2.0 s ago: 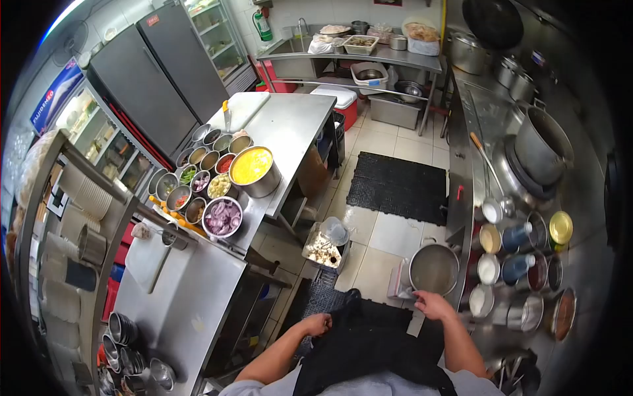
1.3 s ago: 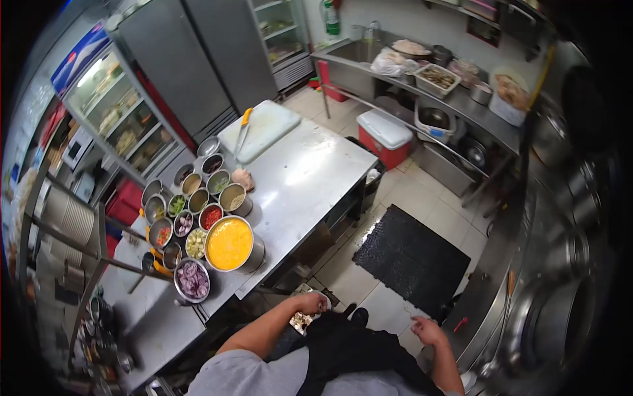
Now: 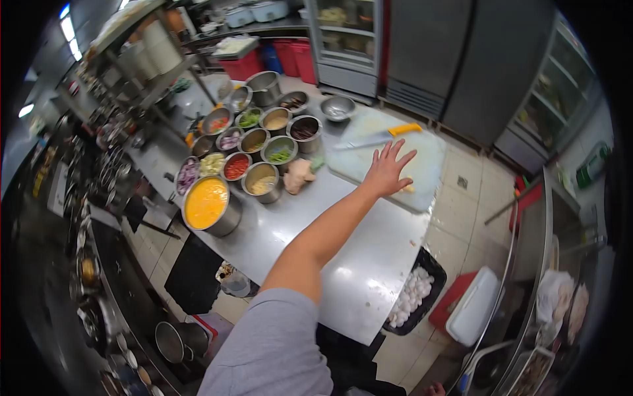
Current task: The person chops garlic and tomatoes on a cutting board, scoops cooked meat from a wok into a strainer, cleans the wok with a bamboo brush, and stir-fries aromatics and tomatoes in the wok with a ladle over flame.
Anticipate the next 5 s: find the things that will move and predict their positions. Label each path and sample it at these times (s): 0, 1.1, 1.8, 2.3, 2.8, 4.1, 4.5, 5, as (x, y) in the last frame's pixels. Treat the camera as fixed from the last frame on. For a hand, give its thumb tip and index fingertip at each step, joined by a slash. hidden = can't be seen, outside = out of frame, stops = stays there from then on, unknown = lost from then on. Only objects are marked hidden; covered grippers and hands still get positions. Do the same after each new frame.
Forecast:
steel cleaver: hidden (126, 134) (463, 312) (453, 278) (454, 231) (472, 129) (421, 190) (436, 181)
garlic cloves: (408, 188) (408, 188) (413, 185) (415, 182) (415, 185) (422, 186) (422, 186) (434, 174)
left hand: (410, 182)/(413, 153) (110, 135)/(110, 130) (411, 196)/(416, 184) (400, 177)/(402, 170) (414, 181)/(420, 176) (404, 203)/(394, 197) (417, 195)/(397, 192) (396, 178)/(393, 159)
right hand: (428, 384)/(432, 378) (296, 227)/(297, 224) (452, 316)/(453, 316) (444, 304)/(444, 302) (446, 260)/(448, 257) (459, 180)/(472, 151) (433, 227)/(427, 201) (444, 211)/(442, 188)

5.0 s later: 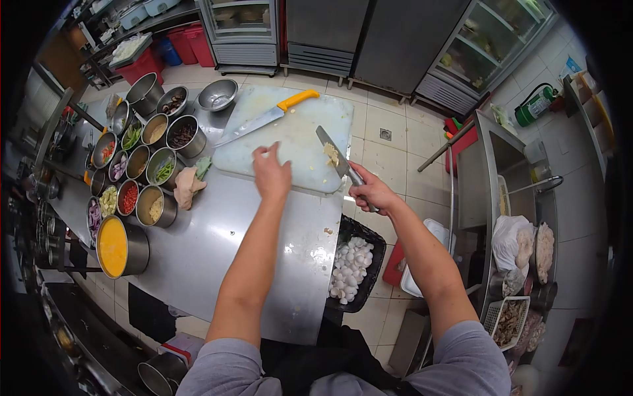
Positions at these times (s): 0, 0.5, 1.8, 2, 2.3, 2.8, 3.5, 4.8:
steel cleaver: (338, 158) (353, 168) (310, 177) (312, 177) (329, 156) (337, 168) (321, 166) (319, 164)
garlic cloves: (331, 153) (322, 161) (322, 161) (322, 161) (322, 161) (320, 162) (313, 163) (313, 163)
left hand: (287, 165)/(279, 145) (308, 150)/(305, 139) (305, 172)/(281, 170) (299, 177)/(276, 174) (302, 185)/(280, 175) (315, 163)/(306, 142) (299, 158)/(299, 149) (290, 146)/(293, 139)
right hand: (353, 194)/(348, 164) (371, 205)/(366, 173) (342, 215)/(328, 201) (343, 215)/(322, 187) (349, 200)/(339, 164) (356, 203)/(349, 171) (335, 202)/(330, 169) (321, 201)/(323, 170)

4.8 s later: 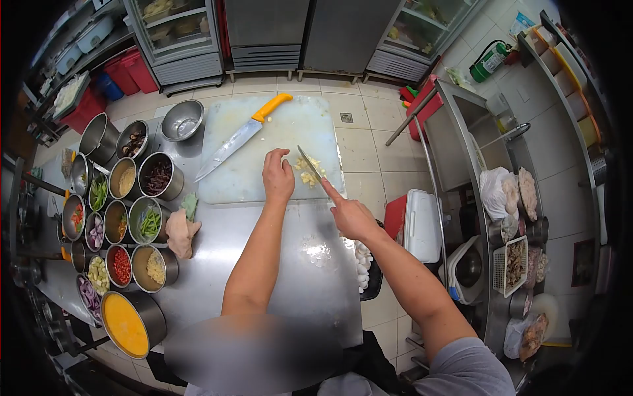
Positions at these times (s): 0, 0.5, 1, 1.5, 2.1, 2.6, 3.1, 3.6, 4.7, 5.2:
steel cleaver: (314, 170) (346, 174) (314, 184) (362, 181) (338, 212) (289, 290) (268, 283) (268, 283) (268, 283) hidden
garlic cloves: (310, 171) (320, 174) (316, 200) (311, 227) (308, 219) (269, 361) outside outside outside hidden
left hand: (284, 161)/(286, 152) (318, 154)/(307, 145) (305, 153)/(300, 145) (297, 216)/(310, 205) (291, 209)/(304, 202) (256, 352)/(266, 352) outside outside unknown
right hand: (337, 210)/(330, 179) (353, 205)/(357, 180) (321, 218)/(324, 186) (379, 209)/(376, 186) (368, 234)/(356, 211) (317, 323)/(300, 310) (240, 351)/(221, 341) outside unknown

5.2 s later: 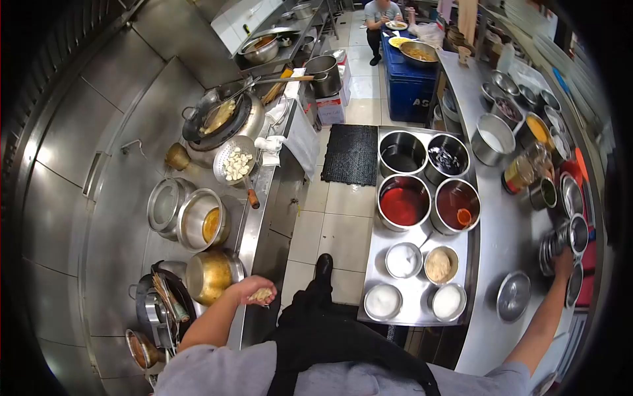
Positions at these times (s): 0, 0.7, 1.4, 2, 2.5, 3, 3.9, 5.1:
small steel bowl: (557, 246) (339, 139) (472, 104) hidden hidden hidden hidden hidden
black wok: (218, 118) (218, 118) (218, 118) (218, 118) (218, 118) (218, 118) (211, 140) (181, 249)
wire mesh skimmer: (226, 108) (226, 108) (226, 108) (226, 108) (210, 106) (212, 72) (209, 101) (180, 214)
white cloth: (271, 158) (271, 158) (271, 158) (263, 156) (257, 120) (239, 122) (249, 121) (223, 234)
fried meat pieces: (218, 118) (218, 118) (218, 118) (218, 118) (218, 118) (218, 114) (213, 126) (181, 212)
left hand: (271, 282)/(274, 292) (312, 96)/(316, 106) (264, 144)/(259, 147) (261, 144)/(250, 147) (244, 105)/(248, 109) (231, 107)/(233, 109) (237, 107)/(237, 108) (207, 217)/(207, 221)
right hand: (559, 258)/(565, 249) (330, 160)/(328, 157) (459, 107)/(463, 105) (266, 69)/(255, 66) (248, 72)/(235, 76) (255, 50)/(247, 51) (258, 66)/(248, 71) (212, 166)/(203, 173)

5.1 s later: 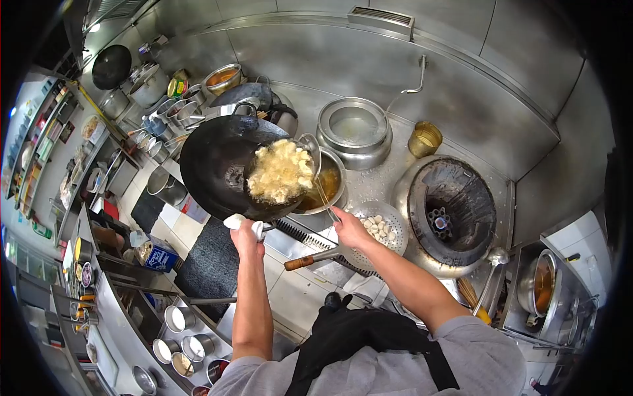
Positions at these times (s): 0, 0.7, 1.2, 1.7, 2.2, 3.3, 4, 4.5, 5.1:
black wok: (243, 168) (248, 161) (254, 154) (263, 152) (291, 198) (306, 180) (370, 168) (456, 217) (457, 211)
wire mesh skimmer: (308, 158) (302, 168) (298, 166) (298, 168) (346, 189) (362, 217) (472, 167) (497, 196) (321, 184)
white cloth: (244, 226) (254, 220) (259, 213) (260, 213) (274, 267) (297, 255) (340, 234) (438, 256) (382, 292)
fried meat pieces: (280, 172) (283, 173) (282, 175) (284, 176) (326, 218) (367, 236) stops
left hand: (247, 217)/(246, 216) (263, 216)/(253, 210) (270, 211)/(256, 209) (271, 212)/(257, 209) (286, 268)/(279, 262) (305, 256)/(290, 251) (352, 235)/(343, 226) (448, 253)/(445, 253) (379, 303)/(381, 285)
right hand: (335, 222)/(333, 205) (321, 239)/(318, 216) (311, 250)/(310, 225) (309, 252)/(310, 230) (416, 276)/(406, 253) (445, 269)/(428, 256) (469, 292)/(476, 270) (500, 300)/(504, 280) (364, 239)/(356, 231)

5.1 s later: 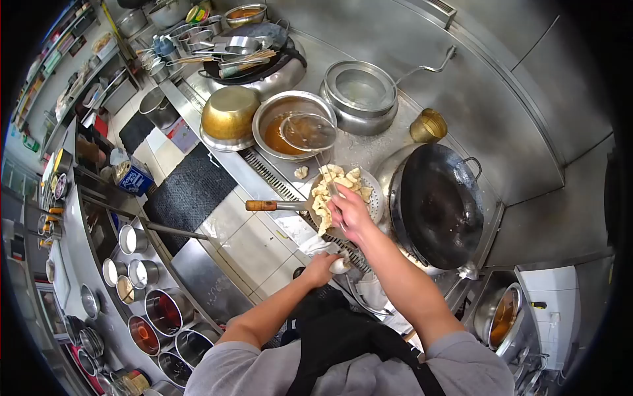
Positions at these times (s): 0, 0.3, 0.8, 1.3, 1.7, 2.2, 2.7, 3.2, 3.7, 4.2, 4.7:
wire mesh skimmer: (308, 132) (296, 125) stops
long steel ladle with wooden handle: (469, 270) (469, 270) (469, 270) (469, 270) (489, 252) (431, 83) (364, 96) (471, 142) (475, 226) (421, 85) (371, 87)
single piece of fried meat: (301, 172) (301, 172) (301, 172) (304, 171) (311, 193) hidden hidden hidden hidden hidden hidden
left hand: (333, 273)/(340, 255) (332, 268)/(338, 250) (316, 189)/(323, 159) (307, 172)/(295, 171) (317, 182)/(311, 179) (300, 245)/(295, 248) (279, 275)/(276, 279) (316, 291)/(316, 288) (277, 148)/(276, 152) (283, 152)/(280, 155) (336, 278)/(339, 257)
right hand: (334, 195)/(328, 185) (329, 189)/(326, 182) (418, 349)/(412, 351) (396, 339)/(400, 341) (434, 337)/(438, 337) (427, 176)/(441, 158) (385, 102)/(387, 107) (494, 204)/(491, 208) (487, 322)/(490, 302) (420, 172)/(432, 146) (397, 110)/(397, 113)

